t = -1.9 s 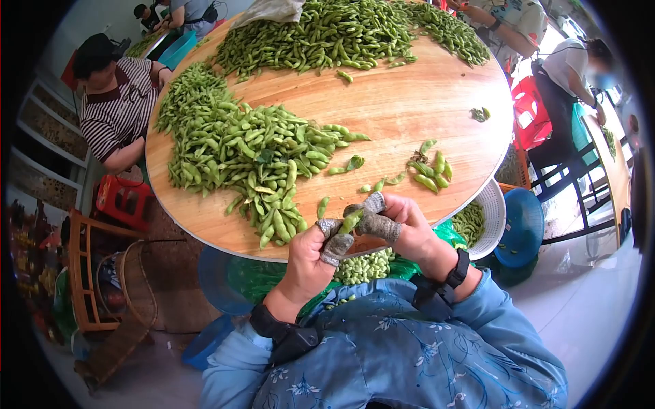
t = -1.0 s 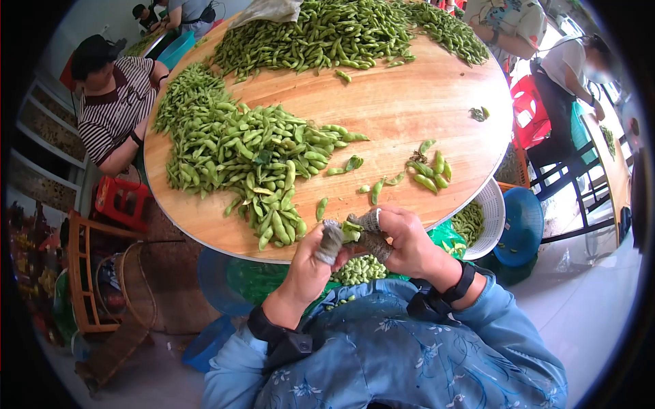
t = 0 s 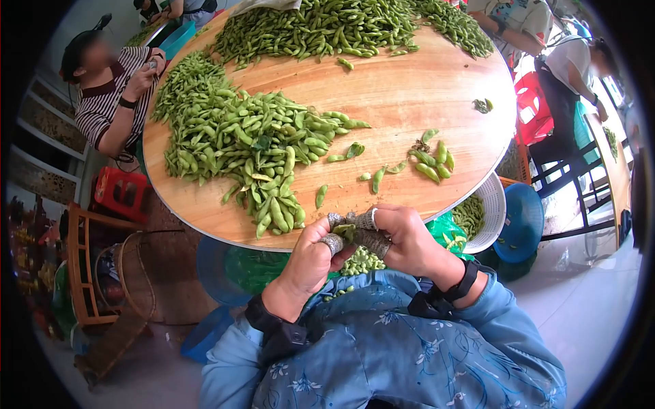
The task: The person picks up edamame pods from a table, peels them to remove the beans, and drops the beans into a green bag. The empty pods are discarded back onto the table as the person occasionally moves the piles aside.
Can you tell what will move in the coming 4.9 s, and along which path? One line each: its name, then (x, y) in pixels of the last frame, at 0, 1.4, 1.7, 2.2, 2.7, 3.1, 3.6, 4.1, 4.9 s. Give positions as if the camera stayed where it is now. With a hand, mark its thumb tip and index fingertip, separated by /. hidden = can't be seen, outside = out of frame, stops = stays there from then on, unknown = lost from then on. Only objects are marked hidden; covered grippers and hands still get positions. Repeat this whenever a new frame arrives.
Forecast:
green edamame pod: (377, 181) (377, 181) (383, 181) (363, 188) (342, 197) (358, 208) (360, 215) (359, 219) (349, 237)
left hand: (344, 236)/(355, 228) (363, 263)/(366, 250) (346, 215)/(346, 204) (347, 221)/(352, 205) (344, 208)/(335, 196) (343, 224)/(344, 210) (337, 234)/(343, 221) (336, 238)/(343, 225) (345, 242)/(357, 229)
right hand: (367, 243)/(372, 236) (404, 183)/(394, 175) (402, 183)/(397, 172) (380, 219)/(375, 206) (384, 197)/(381, 192) (374, 213)/(365, 213) (373, 216)/(361, 211) (367, 217)/(362, 220) (371, 247)/(370, 237)

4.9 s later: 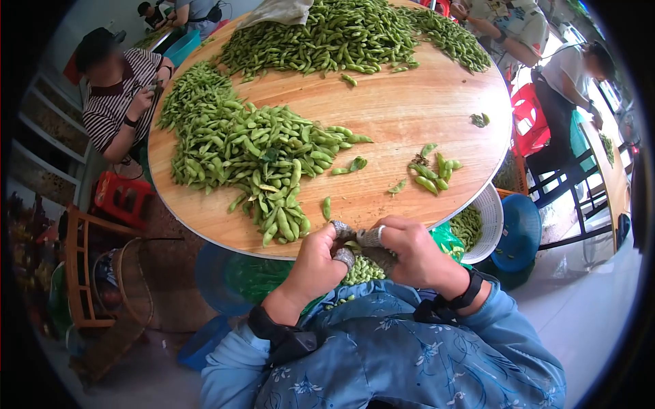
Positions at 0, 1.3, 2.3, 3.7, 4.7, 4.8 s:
green edamame pod: (326, 208) (359, 223) (359, 223) hidden hidden hidden
green edamame pod: (340, 171) (340, 171) (340, 171) (340, 171) (373, 214) (376, 215)
small pile of empty pods: (433, 172) (433, 172) (433, 172) (429, 172) (468, 157) (468, 157)
left hand: (349, 250)/(360, 238) (355, 234)/(353, 230) (348, 240)/(351, 228) (352, 221)/(352, 210) (363, 215)/(363, 214) (366, 217)/(366, 215)
right hand: (374, 254)/(373, 245) (370, 231)/(364, 229) (368, 230)/(359, 228) (446, 189)/(442, 164) (388, 222)/(377, 216) (391, 223)/(379, 218)

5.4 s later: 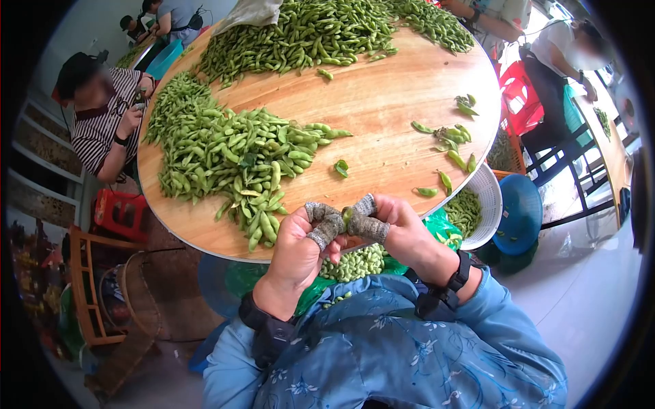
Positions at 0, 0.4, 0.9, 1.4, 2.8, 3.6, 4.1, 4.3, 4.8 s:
green edamame pod: hidden (290, 225) (290, 225) (290, 225) (335, 226) (338, 227) (335, 238) (337, 248) hidden
left hand: (335, 221)/(336, 217) (336, 242)/(341, 223) (347, 240)/(344, 232) (333, 224)/(342, 225) (330, 231)/(329, 239) (336, 239)/(328, 231) (332, 248)/(335, 238) (338, 258)/(341, 244) (308, 220)/(302, 213)
right hand: (354, 221)/(347, 221) (356, 221)/(347, 221) (357, 226)/(349, 223) (353, 238)/(345, 227) (351, 228)/(339, 223) (345, 223)/(339, 226) (348, 249)/(350, 237) (359, 253)/(356, 241) (396, 210)/(388, 196)

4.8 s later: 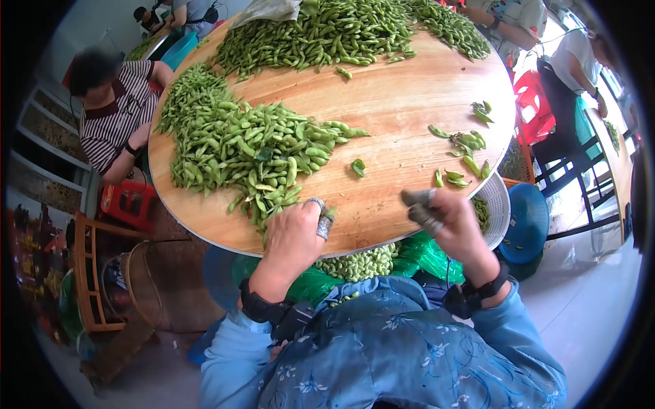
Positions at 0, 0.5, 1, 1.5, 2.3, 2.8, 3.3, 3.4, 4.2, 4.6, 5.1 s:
green edamame pod: (329, 213) (352, 223) (346, 218) (347, 220) (343, 241) (407, 163) (407, 163) (407, 163) (407, 163) (410, 160) hidden
edamame pod cluster on a stem: hidden hidden hidden hidden hidden hidden hidden hidden (310, 246) (318, 237) (309, 214)
left hand: (323, 218)/(317, 211) (344, 236)/(339, 220) (343, 228)/(334, 218) (330, 237)/(336, 223) (343, 250)/(351, 240) (309, 241)/(304, 232) (350, 269)/(350, 257) (327, 271)/(324, 259) (314, 271)/(308, 268) (310, 255)/(310, 241) (306, 233)/(300, 225)
right hand: (412, 212)/(405, 198) (368, 216)/(357, 215) (367, 220)/(354, 212) (359, 221)/(350, 221) (369, 250)/(369, 243) (455, 190)/(454, 171) (403, 199)/(400, 182) (393, 199)/(388, 183) (357, 261)/(347, 255) (417, 183)/(408, 172) (431, 192)/(428, 181)

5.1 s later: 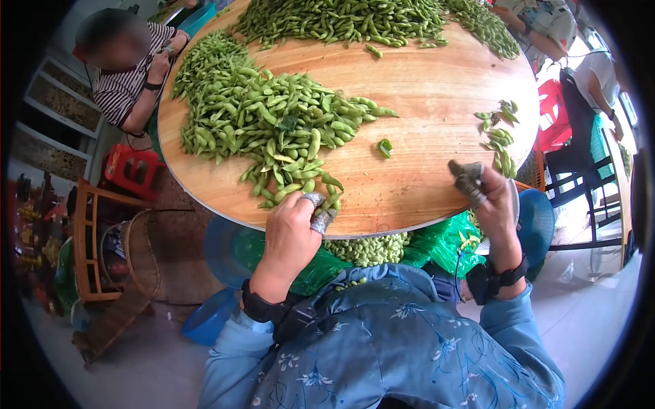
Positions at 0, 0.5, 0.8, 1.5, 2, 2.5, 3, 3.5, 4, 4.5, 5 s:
edamame pod cluster on a stem: (331, 191) (357, 199) (355, 194) (373, 205) (379, 205) (380, 205) (374, 197) (380, 198) (375, 202) (431, 193) (423, 222)
left hand: (326, 211)/(319, 202) (344, 219)/(352, 214) (339, 218)/(346, 210) (357, 229)/(361, 221) (359, 229)/(364, 222) (368, 232)/(372, 224) (361, 220)/(363, 204) (360, 203)/(373, 206) (360, 216)/(375, 203) (341, 212)/(349, 203) (403, 218)/(415, 206)
right hand: (459, 182)/(457, 171) (377, 209)/(361, 202) (406, 201)/(400, 183) (392, 211)/(384, 213) (395, 213)/(386, 217) (390, 210)/(383, 214) (386, 215)/(378, 215) (384, 211)/(379, 211) (380, 215)/(378, 215) (444, 185)/(436, 187) (439, 217)/(427, 219)

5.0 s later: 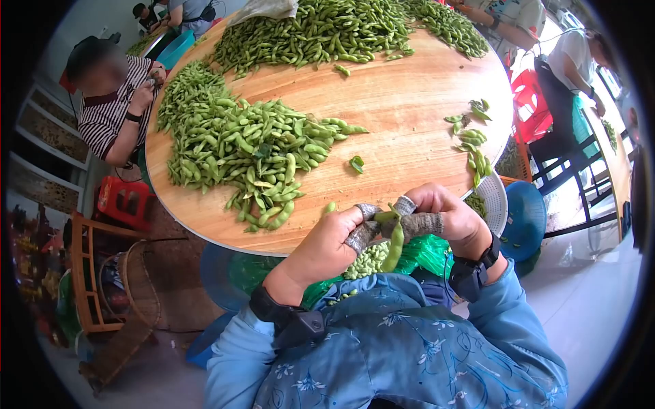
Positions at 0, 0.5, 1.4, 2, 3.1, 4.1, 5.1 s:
edamame pod cluster on a stem: (393, 231) (362, 201) (359, 209) (353, 207) (446, 159) stops
green edamame pod: (329, 209) (329, 209) (329, 209) hidden (331, 206) (345, 205) (353, 219)
left hand: (376, 229)/(387, 217) (350, 227)/(347, 216) (343, 233)/(345, 227) (345, 219)/(349, 215) (334, 209)/(323, 195) (342, 222)/(349, 217) (355, 230)/(351, 222)
right hand: (408, 225)/(397, 228) (390, 212)/(378, 201) (373, 221)/(362, 224) (362, 223)/(360, 220) (406, 206)/(402, 186) (376, 208)/(370, 195) (365, 218)/(359, 220)

